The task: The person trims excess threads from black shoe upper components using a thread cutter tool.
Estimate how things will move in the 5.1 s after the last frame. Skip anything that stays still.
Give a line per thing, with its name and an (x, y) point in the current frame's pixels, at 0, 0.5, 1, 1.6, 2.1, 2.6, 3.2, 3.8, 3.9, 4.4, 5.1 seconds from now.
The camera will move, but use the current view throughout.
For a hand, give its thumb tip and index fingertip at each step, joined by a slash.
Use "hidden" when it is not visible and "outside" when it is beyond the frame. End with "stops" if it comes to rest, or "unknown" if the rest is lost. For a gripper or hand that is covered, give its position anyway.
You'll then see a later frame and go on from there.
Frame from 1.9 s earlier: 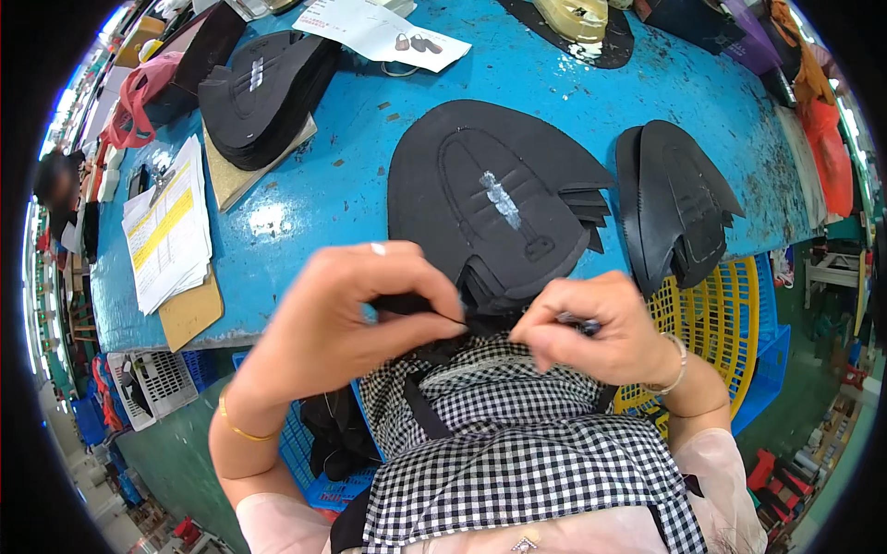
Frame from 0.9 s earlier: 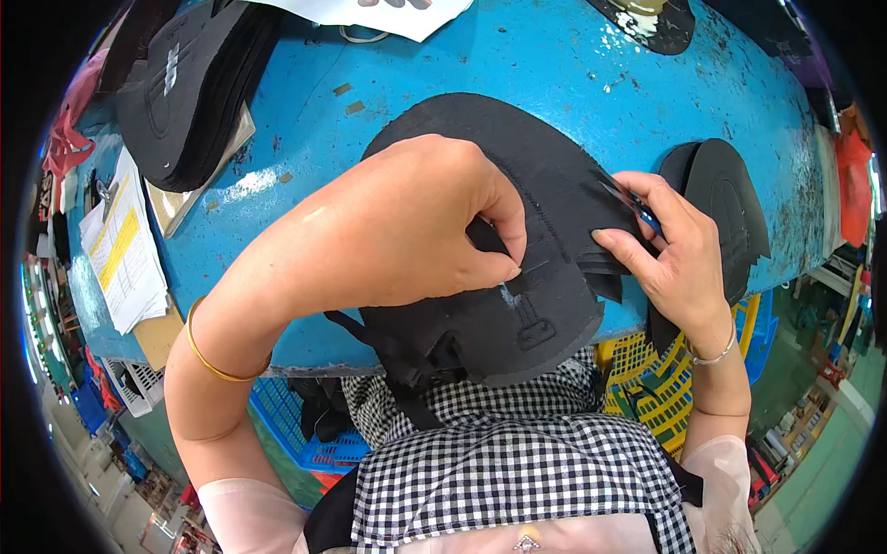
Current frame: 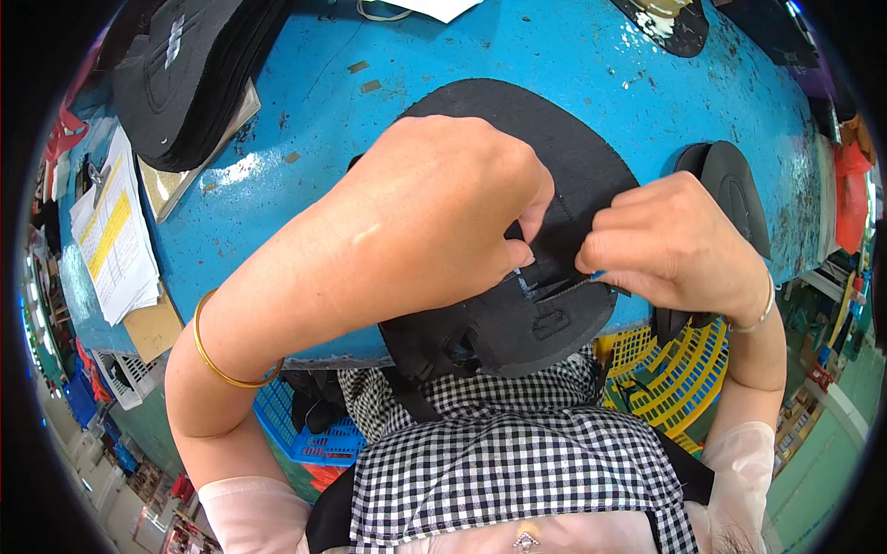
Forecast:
blue-handled thread cutter: (588, 278) (579, 231) (575, 214) (468, 269) (670, 234) (754, 221) (753, 184) (723, 219) (654, 244) (570, 248) (568, 193)
long black fabric tape: (513, 233) (494, 187) (463, 167) (207, 296) (297, 307) (428, 203) (425, 200) (488, 220) (490, 221) (476, 192) (478, 182)
black shoe upper: (509, 230) (509, 230) (509, 230) (501, 222) (732, 222) (707, 227) (711, 227) (733, 195) stops
left hand: (512, 241)/(505, 221) (482, 204)/(479, 179) (479, 199)/(476, 177) unknown
right hand: (599, 270)/(609, 257) (587, 231)/(590, 211) (571, 243)/(584, 204) (511, 254)/(519, 233) (768, 260)/(761, 260) (741, 222)/(757, 200) (738, 190)/(742, 186) (705, 224)/(707, 207) (647, 248)/(651, 233) (578, 247)/(586, 232) (553, 214)/(576, 173)

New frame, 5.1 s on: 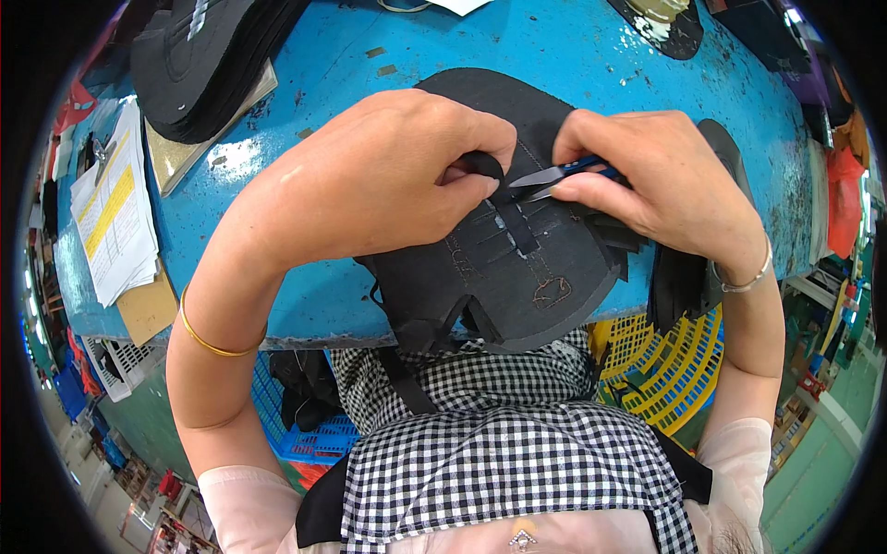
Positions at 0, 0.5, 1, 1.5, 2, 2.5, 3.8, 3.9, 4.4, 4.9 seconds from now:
blue-handled thread cutter: (565, 177) (510, 264) (549, 204) (780, 265) (730, 132) (759, 125) (578, 225) (581, 220) (583, 229) (574, 225)
long black fabric tape: (480, 165) (331, 239) (260, 273) (359, 202) (427, 306) (437, 307) (415, 297) (416, 297) (441, 308) (469, 173)
black shoe upper: (499, 211) (499, 211) (489, 200) (683, 219) (679, 210) (695, 216) (710, 190) stops
left hand: (475, 185)/(475, 170) (392, 145)/(390, 136) unknown
right hand: (551, 196)/(572, 160) (545, 253)/(524, 213) (540, 218)/(549, 191) (768, 256)/(759, 244) (721, 148)/(728, 126) (755, 131)/(758, 116) (579, 234)/(582, 219) (581, 229)/(584, 212) (585, 234)/(592, 218) (577, 231)/(583, 209)

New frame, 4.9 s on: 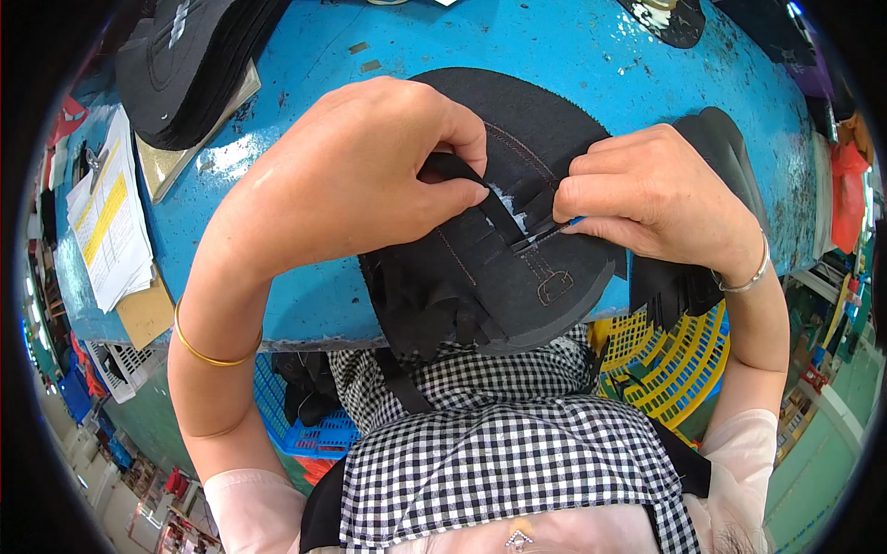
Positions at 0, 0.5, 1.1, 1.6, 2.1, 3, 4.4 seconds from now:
blue-handled thread cutter: (568, 223) (542, 175) (459, 286) (641, 236) (753, 205) (525, 202) (742, 100)
long black fabric tape: (457, 170) (454, 164) (248, 277) (284, 267) (329, 275) (342, 280) (471, 301)
black shoe upper: (496, 212) (496, 212) (479, 200) (717, 203) (695, 207) (695, 207) hidden
black shoe upper: hidden hidden hidden (484, 215) (484, 215) (484, 215) (691, 203)
right hand: (572, 228)/(577, 207) (529, 202)/(548, 160) (503, 258)/(498, 229) (772, 241)/(757, 213) (746, 215)/(736, 186) (545, 209)/(548, 188) (731, 111)/(731, 91)

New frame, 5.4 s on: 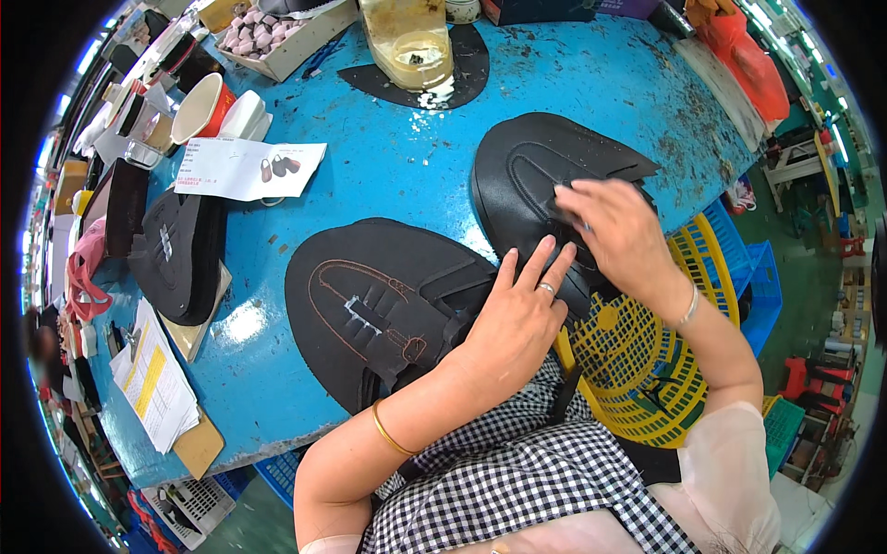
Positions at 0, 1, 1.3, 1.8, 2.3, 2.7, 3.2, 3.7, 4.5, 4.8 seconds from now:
blue-handled thread cutter: hidden (429, 310) (364, 345) (596, 154) (619, 169) (483, 255) (456, 325) (418, 280) (377, 359) (364, 341)
long black fabric tape: (416, 363) (533, 441) (388, 450) (257, 445) (313, 387) (330, 404) (330, 403) (329, 396) (269, 372) (271, 367)
black shoe upper: (561, 194) (549, 214) (549, 214) hidden hidden hidden hidden hidden hidden hidden
black shoe upper: (374, 309) (374, 309) (383, 295) (512, 183) (546, 204) stops
left hand: (540, 323)/(540, 311) (558, 443)/(561, 434) (361, 522)/(366, 508) (192, 413)/(194, 416) (379, 344)/(377, 331) (395, 330)/(391, 321) (389, 315)/(376, 297) (366, 307)/(363, 294) (258, 279)/(264, 272) (223, 271)/(233, 253)
right hand: (583, 215)/(568, 193) (448, 301)/(421, 282) (390, 338)/(370, 307) (572, 160)/(566, 167) (612, 185)/(594, 163) (480, 269)/(472, 256) (461, 317)/(450, 305) (421, 299)/(421, 275) (406, 344)/(387, 316) (388, 326)/(384, 306)

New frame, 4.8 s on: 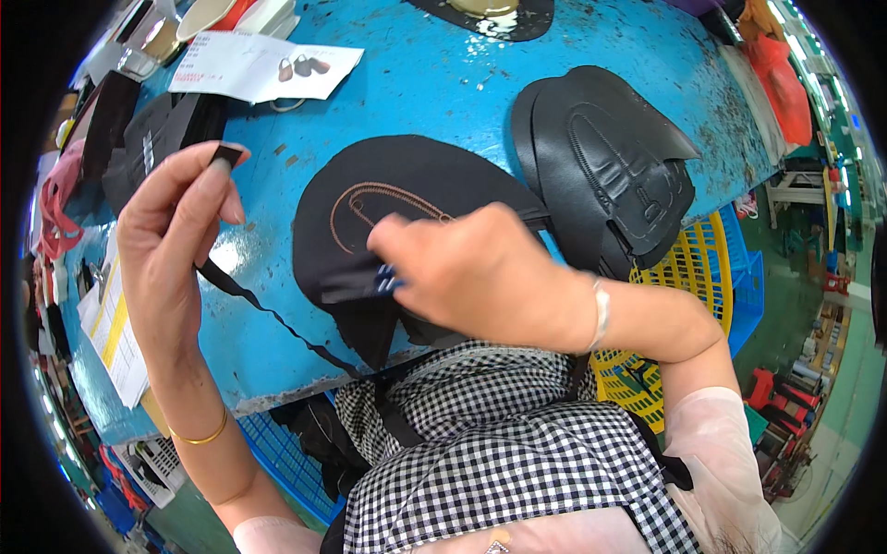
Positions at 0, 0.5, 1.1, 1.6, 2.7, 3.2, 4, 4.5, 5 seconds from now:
blue-handled thread cutter: (380, 281) (715, 188) (522, 235) (466, 232) (365, 307) (691, 69) (704, 114) (698, 175) (547, 80)
long black fabric tape: (263, 307) (308, 307) (325, 335) (332, 330) (290, 314) (409, 290) (461, 323) (454, 315) (492, 293)
black shoe upper: (402, 235) (617, 170) (616, 164) (616, 164) (616, 164) (616, 164) (616, 164) hidden hidden
black shoe upper: hidden (411, 248) (411, 248) (411, 248) (413, 239) (604, 86) (655, 88) (602, 158) (595, 160)
left hand: (215, 178)/(230, 158) (340, 231)/(329, 229) (417, 263)/(409, 250) (393, 235)/(384, 221) (208, 177)/(219, 167) (450, 278)/(455, 271) (562, 199)/(560, 192) (479, 195)/(477, 198) (562, 257)/(556, 253)
right hand: (410, 266)/(409, 241) (729, 179)/(713, 167) (518, 238)/(512, 220) (471, 236)/(466, 218) (400, 295)/(408, 275) (661, 81)/(644, 82) (689, 115)/(684, 106) (686, 176)/(678, 167) (581, 91)/(575, 65)

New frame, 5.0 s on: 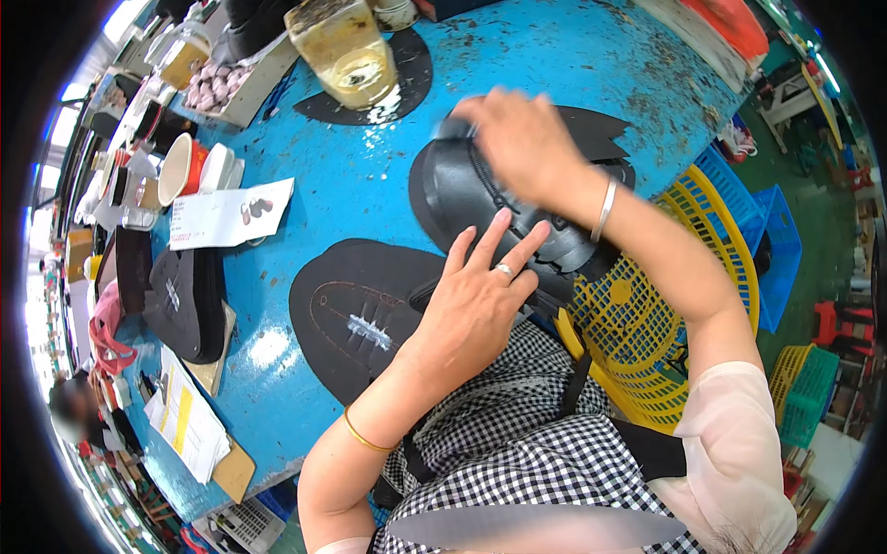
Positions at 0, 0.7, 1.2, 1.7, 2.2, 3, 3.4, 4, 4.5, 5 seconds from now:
blue-handled thread cutter: (459, 130) (574, 45) (484, 179) (447, 262) (444, 324) (392, 285) (390, 282) (387, 276) (389, 356) hidden
long black fabric tape: (442, 348) (477, 310) (285, 396) (377, 323) (383, 325) (353, 308) (346, 303) (349, 298) (270, 403) (297, 407)
black shoe upper: (520, 191) (503, 180) (503, 180) (503, 180) (503, 180) (503, 180) (503, 180) (503, 180) (503, 180) hidden
black shoe upper: (363, 321) (363, 321) (363, 321) (363, 321) (363, 321) (363, 321) (363, 321) (363, 321) (374, 314) (509, 177)
left hand: (519, 293)/(513, 290) (491, 301)/(493, 296) (274, 352)/(265, 350) (386, 332)/(383, 324) (386, 326)/(374, 313) (358, 318)/(349, 310) (355, 314)/(349, 302) (351, 308)/(346, 293) (235, 337)/(245, 324) (276, 350)/(270, 351)
right hand: (495, 125)/(478, 104) (563, 66)/(560, 49) (487, 202)/(479, 192) (449, 279)/(443, 266) (452, 312)/(438, 305) (392, 302)/(399, 270) (388, 302)/(398, 269) (389, 291)/(393, 259) (413, 346)/(394, 324) (567, 123)/(554, 131)

